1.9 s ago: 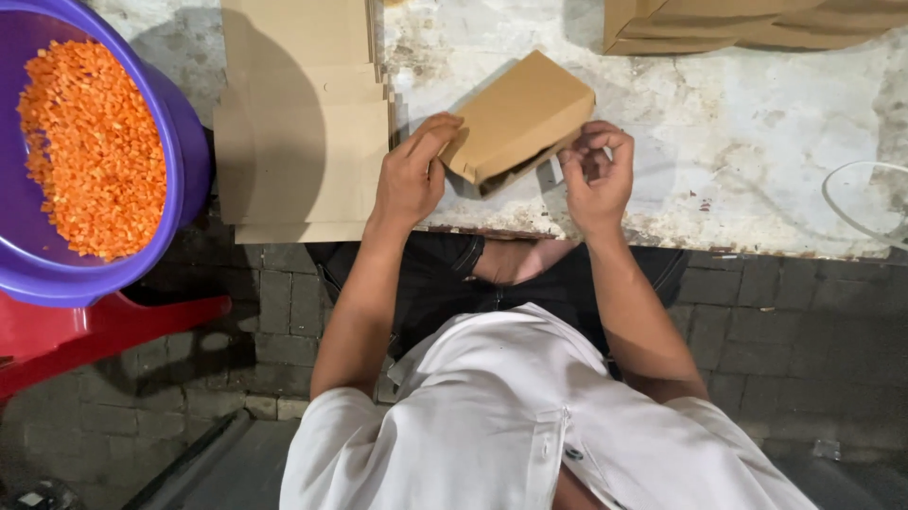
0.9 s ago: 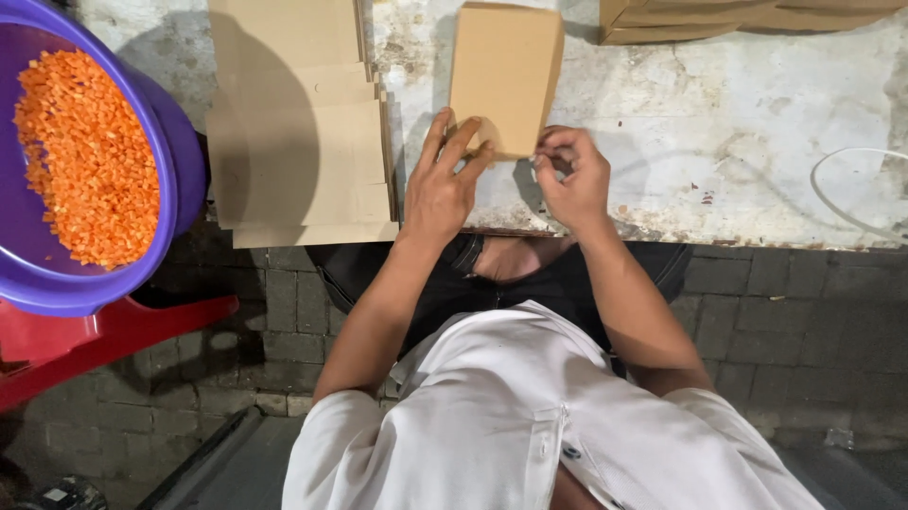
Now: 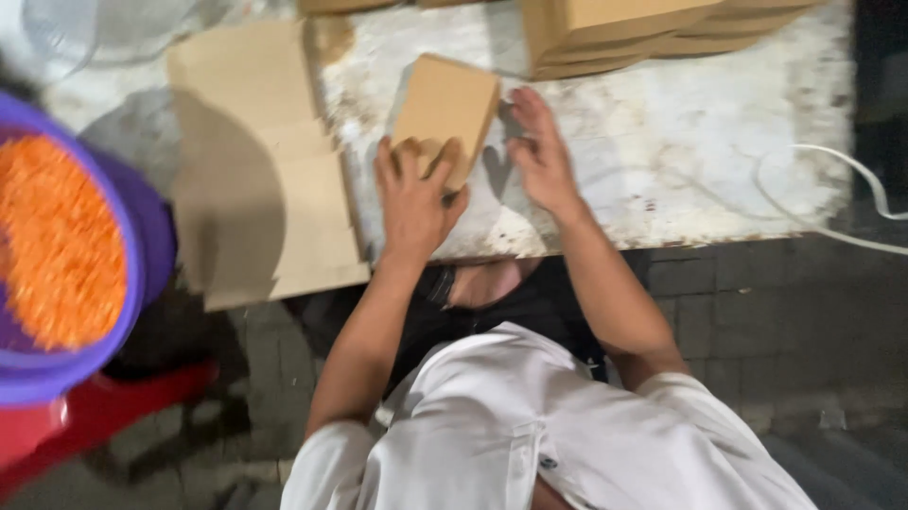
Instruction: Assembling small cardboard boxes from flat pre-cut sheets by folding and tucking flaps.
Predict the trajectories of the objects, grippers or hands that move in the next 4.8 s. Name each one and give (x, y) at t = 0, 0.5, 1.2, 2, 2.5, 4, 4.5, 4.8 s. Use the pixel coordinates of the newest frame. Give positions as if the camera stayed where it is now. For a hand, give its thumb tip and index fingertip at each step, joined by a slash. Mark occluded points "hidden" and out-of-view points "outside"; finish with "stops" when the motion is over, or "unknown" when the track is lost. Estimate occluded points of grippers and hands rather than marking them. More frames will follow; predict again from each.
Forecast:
folded brown cardboard box: (443, 119) (441, 152) (438, 151) (434, 161) (505, 112) outside stops
left hand: (465, 187)/(455, 141) (459, 201)/(456, 160) (457, 198)/(460, 162) (440, 211)/(393, 166) (473, 186)/(427, 123) unknown
right hand: (513, 143)/(524, 92) (490, 166)/(496, 121) (494, 167)/(488, 119) (487, 184)/(512, 125) (566, 174)/(596, 128) unknown

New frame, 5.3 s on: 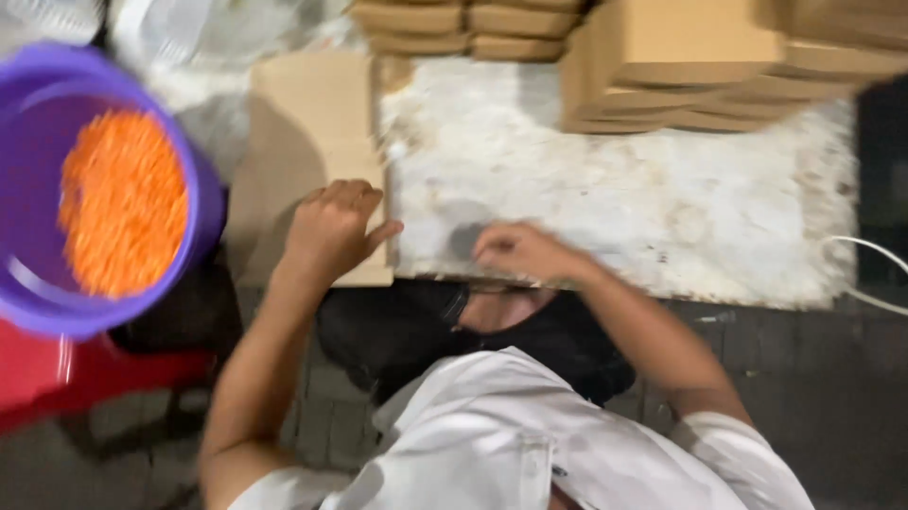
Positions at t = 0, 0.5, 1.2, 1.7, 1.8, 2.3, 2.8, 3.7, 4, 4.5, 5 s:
left hand: (393, 226)/(377, 199) (383, 276)/(366, 233) (653, 370)/(664, 341) (750, 461)/(763, 464) (705, 438)/(720, 441) (637, 416)/(632, 411) (637, 410)/(657, 418) (374, 282)/(374, 252) (373, 282)/(373, 248) (371, 285)/(374, 245) (385, 260)/(379, 235)
right hand: (481, 261)/(471, 252) (489, 121)/(487, 113) (490, 131)/(486, 127) (495, 127)/(489, 121) (496, 126)/(491, 123) (499, 127)/(491, 122) (500, 120)/(493, 116) (498, 125)/(494, 120) stops

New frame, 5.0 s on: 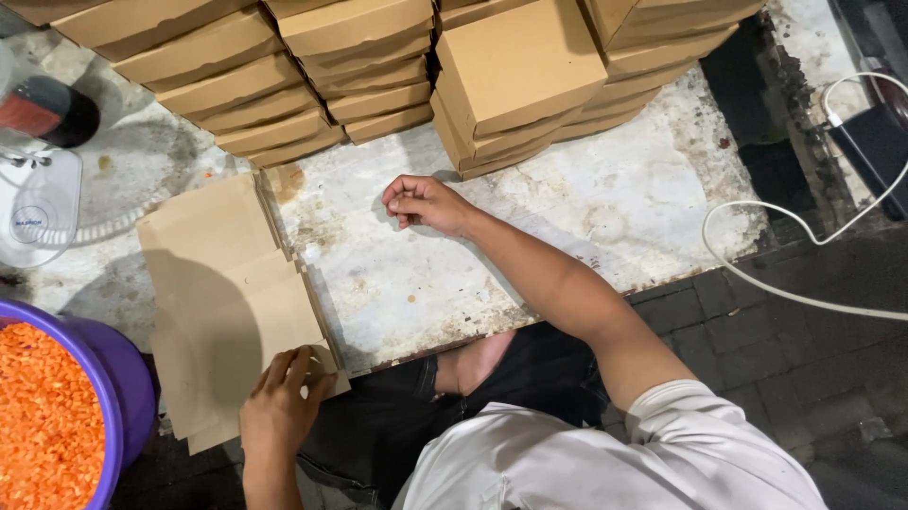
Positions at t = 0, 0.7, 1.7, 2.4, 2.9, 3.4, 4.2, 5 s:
pre-cut cardboard box sheet: (233, 303) (218, 296) (209, 316) (321, 321) (367, 272) (400, 253) (371, 257) (366, 239)
left hand: (326, 376)/(311, 354) (280, 372)/(276, 383) (289, 383)/(283, 381) (477, 350)/(449, 332) (472, 332)/(475, 332) (480, 330)/(480, 322) (447, 297)/(453, 297) (464, 289)/(453, 271)
right hand: (390, 207)/(385, 205) (391, 203)/(386, 203) (387, 245)/(379, 242) (397, 284)/(388, 272) (475, 273)/(476, 254) (485, 286)/(489, 280) (458, 288)/(463, 289) (471, 285)/(473, 287)

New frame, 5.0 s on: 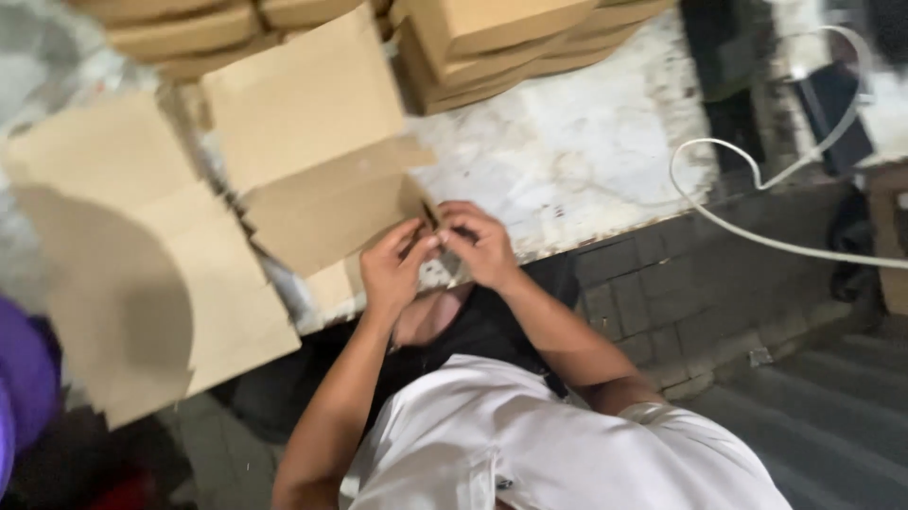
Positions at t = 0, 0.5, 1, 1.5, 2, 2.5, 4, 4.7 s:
pre-cut cardboard box sheet: (324, 177) (318, 181) (340, 191) (306, 162) (301, 155) (292, 155) (305, 147) (307, 142)
left hand: (432, 237)/(418, 217) (429, 241)/(431, 224) (335, 306)/(265, 301) (352, 271)/(359, 297) (370, 270)/(372, 276) (378, 256)/(375, 262) (376, 251)/(374, 265) (376, 249)/(361, 253)
right hand: (440, 233)/(442, 235) (429, 235)/(442, 234) (452, 198)/(463, 207) (388, 307)/(392, 266) (400, 242)/(400, 239) (396, 251)/(388, 243) (389, 250)/(381, 241) (389, 246)/(384, 237)

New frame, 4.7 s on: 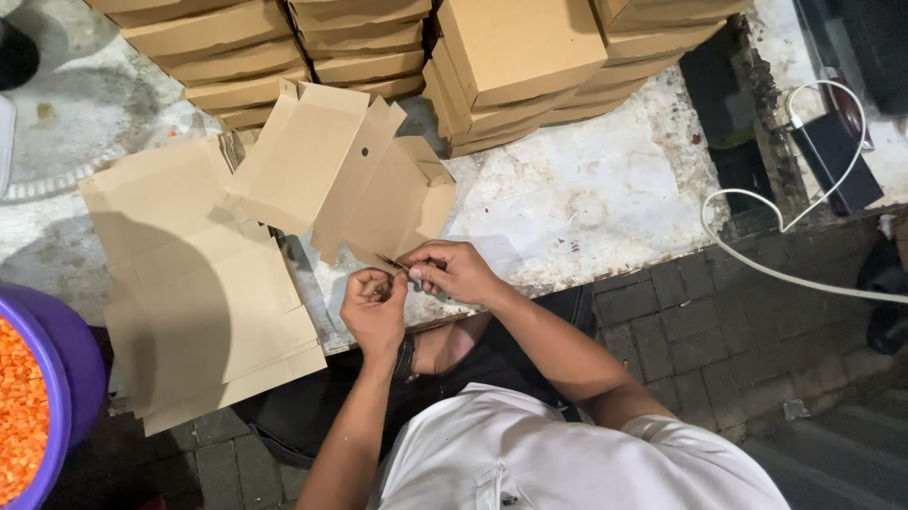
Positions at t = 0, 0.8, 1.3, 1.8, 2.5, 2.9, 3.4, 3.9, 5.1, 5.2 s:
pre-cut cardboard box sheet: (343, 177) (345, 187) (346, 192) (340, 194) (341, 182) (353, 174) (353, 169) (348, 178) (351, 236) (347, 242)
left hand: (399, 275)/(385, 278) (398, 271)/(376, 275) (394, 278)/(376, 278) (396, 277)/(377, 279) (408, 278)/(394, 274) (409, 277)/(399, 275) (407, 272)/(404, 275) (396, 277)/(391, 285) (405, 273)/(385, 265) (403, 273)/(398, 268)
right hand: (411, 272)/(406, 264) (420, 269)/(411, 255) (416, 270)/(410, 259) (413, 273)/(408, 262) (416, 271)/(409, 256) (416, 269)/(404, 258) (409, 266)/(404, 268) (400, 296)/(388, 274) (416, 326)/(408, 284) (412, 325)/(409, 280)

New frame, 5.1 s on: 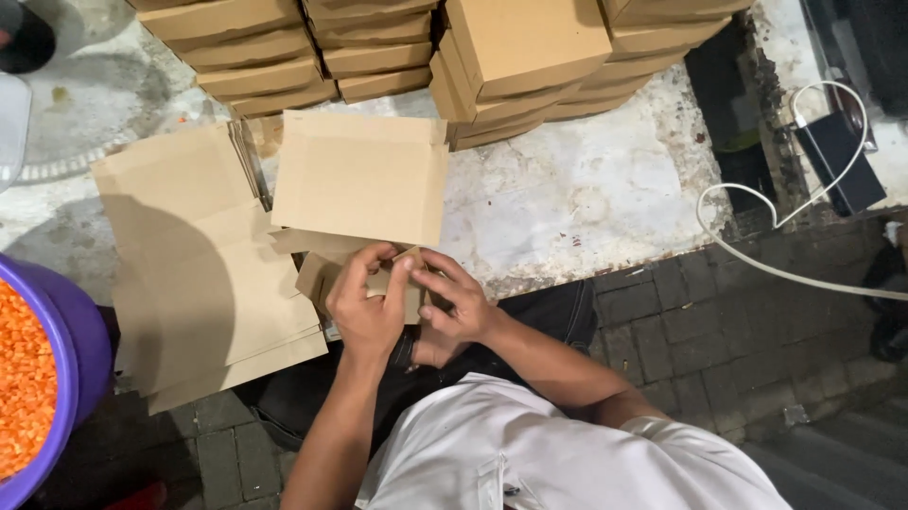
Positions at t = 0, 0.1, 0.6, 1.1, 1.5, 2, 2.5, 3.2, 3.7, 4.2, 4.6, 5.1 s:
pre-cut cardboard box sheet: (357, 220) (353, 225) (339, 260) (332, 265) (331, 264) (335, 266) (360, 242) (348, 230) (416, 243) (467, 282) (469, 322) (468, 315)
left hand: (409, 257)/(390, 247) (408, 256)/(402, 251) (407, 272)/(407, 273) (416, 273)/(415, 274) (412, 275)/(411, 268) (409, 272)/(410, 257) (408, 290)/(408, 276) (346, 287)/(299, 277) (397, 313)/(402, 316) (374, 317)/(373, 319) (396, 308)/(394, 304) (402, 301)/(404, 297)
right hand: (418, 311)/(412, 270) (414, 310)/(413, 265) (424, 263)/(431, 277) (415, 262)/(421, 272) (417, 264)/(418, 272) (410, 265)/(417, 266) (421, 253)/(418, 237) (428, 285)/(431, 256) (414, 284)/(421, 285) (416, 326)/(396, 314) (413, 299)/(386, 300) (452, 273)/(434, 274)

